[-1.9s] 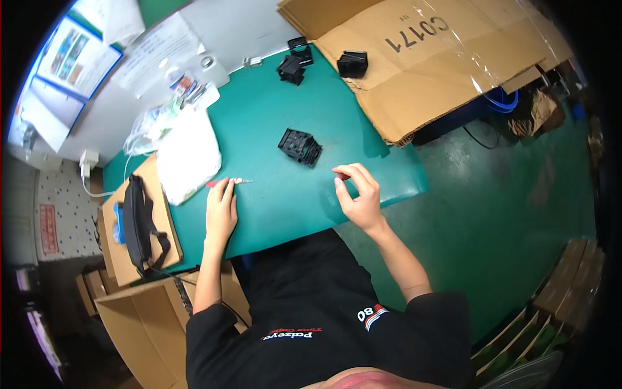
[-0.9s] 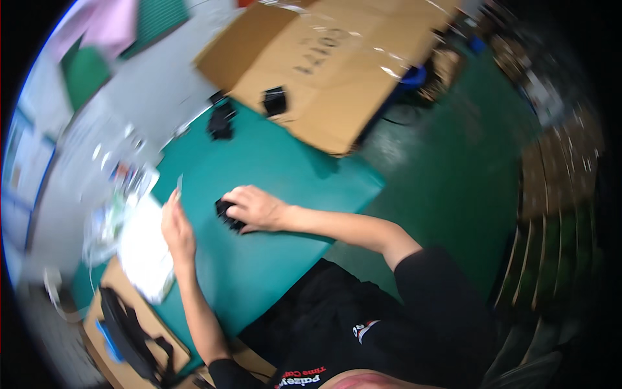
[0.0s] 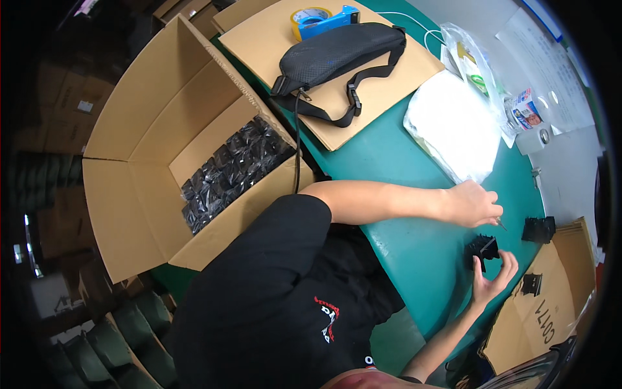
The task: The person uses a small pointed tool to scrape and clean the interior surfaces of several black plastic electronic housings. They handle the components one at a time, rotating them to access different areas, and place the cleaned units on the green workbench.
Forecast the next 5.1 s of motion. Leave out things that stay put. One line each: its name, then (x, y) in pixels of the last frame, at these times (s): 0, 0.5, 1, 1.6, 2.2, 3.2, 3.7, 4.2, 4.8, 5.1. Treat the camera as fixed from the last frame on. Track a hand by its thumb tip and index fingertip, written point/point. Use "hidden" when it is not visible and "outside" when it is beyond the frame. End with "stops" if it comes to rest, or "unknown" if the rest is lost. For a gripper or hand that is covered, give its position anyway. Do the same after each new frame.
small pointed knife with red handle: (499, 222) (485, 233) (472, 238) (470, 245) (470, 245) (477, 240) (472, 243) (481, 235) (481, 222) (492, 237)
black plastic housing: (482, 252) (489, 257) (489, 258) (491, 258) (491, 258) (492, 258) (491, 257) (489, 257) (488, 257) (497, 261)
left hand: (491, 225)/(488, 215) (479, 231)/(489, 227) (465, 233)/(473, 231) (463, 240)/(474, 237) (463, 240)/(472, 238) (471, 236)/(478, 234) (468, 238)/(474, 236) (478, 235)/(478, 228) (479, 222)/(476, 214) (488, 234)/(491, 232)
right hand: (478, 255)/(499, 248) (468, 255)/(494, 242) (463, 250)/(491, 241) (463, 251)/(491, 241) (463, 253)/(490, 242) (464, 252)/(491, 242) (463, 251)/(492, 243) (461, 252)/(490, 248) (462, 252)/(490, 247) (478, 270)/(500, 248)

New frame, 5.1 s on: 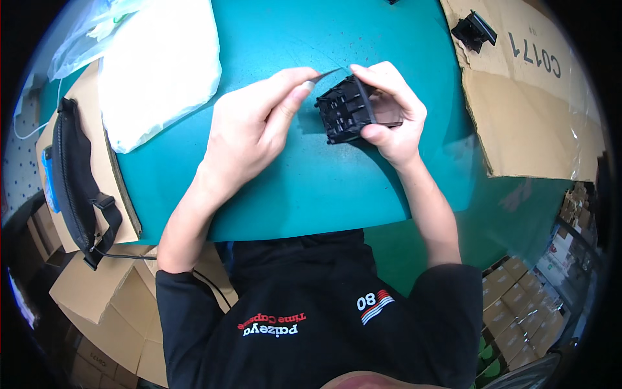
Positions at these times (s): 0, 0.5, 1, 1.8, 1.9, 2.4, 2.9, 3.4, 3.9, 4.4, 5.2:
small pointed knife with red handle: (319, 77) (330, 97) (329, 99) (310, 112) (311, 123) (322, 136) (324, 141) (321, 133) (323, 116) (327, 117) (331, 115)
black plastic housing: (348, 110) (351, 124) (355, 130) (361, 125) (360, 129) (353, 136) (350, 140) (352, 135) (362, 98) (359, 101) (357, 102)
left hand: (303, 86)/(313, 72) (317, 104)/(332, 85) (314, 107)/(333, 86) (289, 121)/(301, 99) (289, 133)/(297, 115) (298, 146)/(303, 136) (302, 152)/(304, 143) (297, 143)/(294, 130) (320, 126)/(327, 93) (312, 122)/(318, 94) (320, 119)/(318, 96)
right hand: (346, 142)/(352, 68) (397, 141)/(346, 70) (405, 145)/(343, 79) (396, 193)/(366, 74) (379, 203)/(373, 85) (350, 203)/(364, 100) (346, 205)/(357, 105) (339, 192)/(351, 100) (415, 64)/(352, 64) (409, 64)/(354, 70) (396, 62)/(337, 67)

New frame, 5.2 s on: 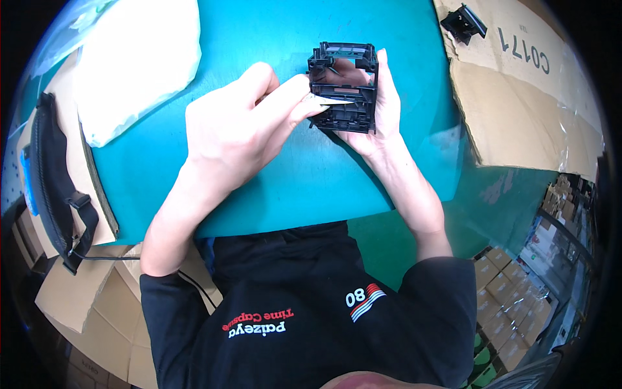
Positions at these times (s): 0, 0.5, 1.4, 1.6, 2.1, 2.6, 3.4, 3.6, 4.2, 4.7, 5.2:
small pointed knife with red handle: (316, 100) (242, 55) (250, 56) (260, 58) (280, 77) (284, 100) (296, 93) (289, 101) (287, 69) (289, 65) (286, 52)
black plastic housing: (343, 88) (262, 1) (231, 15) stops
black plastic housing: (464, 23) (464, 23) (374, 47) (324, 64) (326, 75) (328, 78) (327, 79) (328, 79) (327, 78) (328, 77) (322, 83)
left hand: (304, 104)/(304, 80) (241, 58)/(240, 34) (248, 60)/(246, 36) (260, 64)/(255, 40) (272, 83)/(269, 60) (278, 106)/(279, 86) (286, 99)/(271, 99) (287, 105)/(272, 105) (284, 73)/(269, 70) (284, 67)/(268, 68) (282, 57)/(278, 46)
right hand: (384, 49)/(322, 54) (234, 31)/outside (388, 23)/(389, 31) (341, 58)/(340, 65) (305, 107)/(316, 46) (295, 109)/(315, 53) (295, 111)/(313, 53) (296, 110)/(316, 54) (293, 111)/(324, 54) (295, 112)/(325, 55) (315, 113)/(321, 38)

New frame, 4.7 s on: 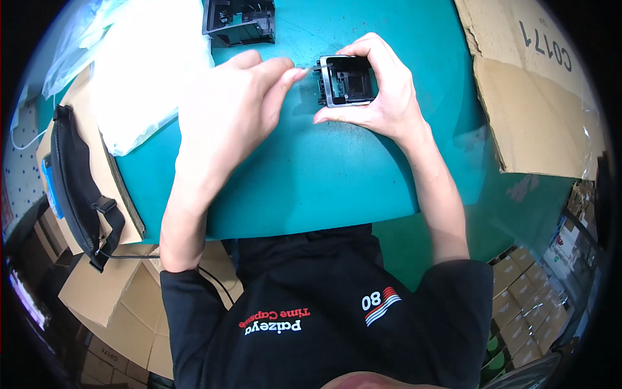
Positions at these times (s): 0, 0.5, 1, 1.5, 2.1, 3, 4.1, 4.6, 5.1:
small pointed knife with red handle: (303, 70) (298, 59) (322, 79) (326, 79) (328, 84) (313, 117) (316, 124) (305, 97) (321, 103)
black plastic housing: (345, 81) (339, 90) (345, 113) (351, 115) (350, 118) (347, 115) (346, 115) (372, 78) (359, 88)
left hand: (298, 73)/(282, 74) (294, 65)/(289, 52) (311, 86)/(317, 76) (310, 89)/(318, 79) (312, 97)/(319, 87) (296, 131)/(285, 132) (299, 133)/(287, 124) (308, 109)/(305, 78) (311, 112)/(311, 80)
right hand: (313, 118)/(341, 58) (332, 122)/(335, 41) (395, 134)/(331, 56) (403, 135)/(334, 59) (401, 143)/(334, 62) (344, 188)/(358, 77) (327, 169)/(333, 96) (435, 50)/(352, 41) (407, 44)/(334, 53)

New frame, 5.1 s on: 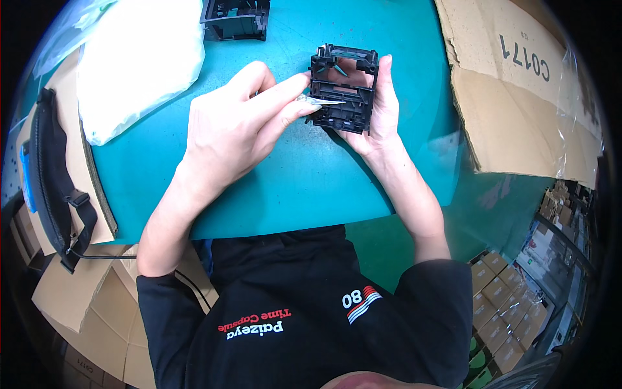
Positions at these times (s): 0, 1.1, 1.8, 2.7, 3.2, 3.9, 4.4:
small pointed knife with red handle: (307, 100) (305, 100) (226, 132) (217, 101) (232, 45) (224, 69) (266, 73)
black plastic housing: (343, 89) (353, 77) (326, 100) (254, 56) (242, 18) stops
black plastic housing: outside outside outside outside outside (314, 62) (315, 81)
left hand: (297, 108)/(300, 76) (305, 110)/(302, 74) (299, 141)/(281, 54) (233, 88)/(239, 69) (220, 41)/(222, 27) (240, 57)/(231, 45) (264, 77)/(258, 59)
right hand: (393, 51)/(323, 55) (397, 50)/(338, 39) (316, 142)/(376, 44) (351, 53)/(375, 19) outside (326, 84)/(342, 58) (300, 108)/(307, 43)

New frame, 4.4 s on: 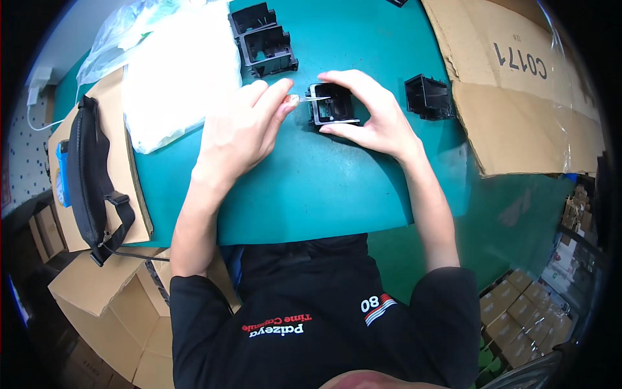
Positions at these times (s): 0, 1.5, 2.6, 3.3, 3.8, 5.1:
small pointed knife with red handle: (294, 100) (305, 120) (307, 126) (310, 122) (307, 103) (312, 95)
black plastic housing: (332, 105) (345, 105) (343, 103) (342, 103) (345, 104) (338, 120)
left hand: (292, 104)/(286, 89) (297, 123)/(301, 108) (299, 130)/(297, 124) (302, 128)/(299, 121) (298, 108)/(294, 101) (305, 104)/(311, 93)
right hand: (322, 129)/(324, 75) (326, 129)/(333, 84) (320, 134)/(332, 86) (320, 134)/(332, 87) (320, 136)/(341, 88) (366, 140)/(337, 85)

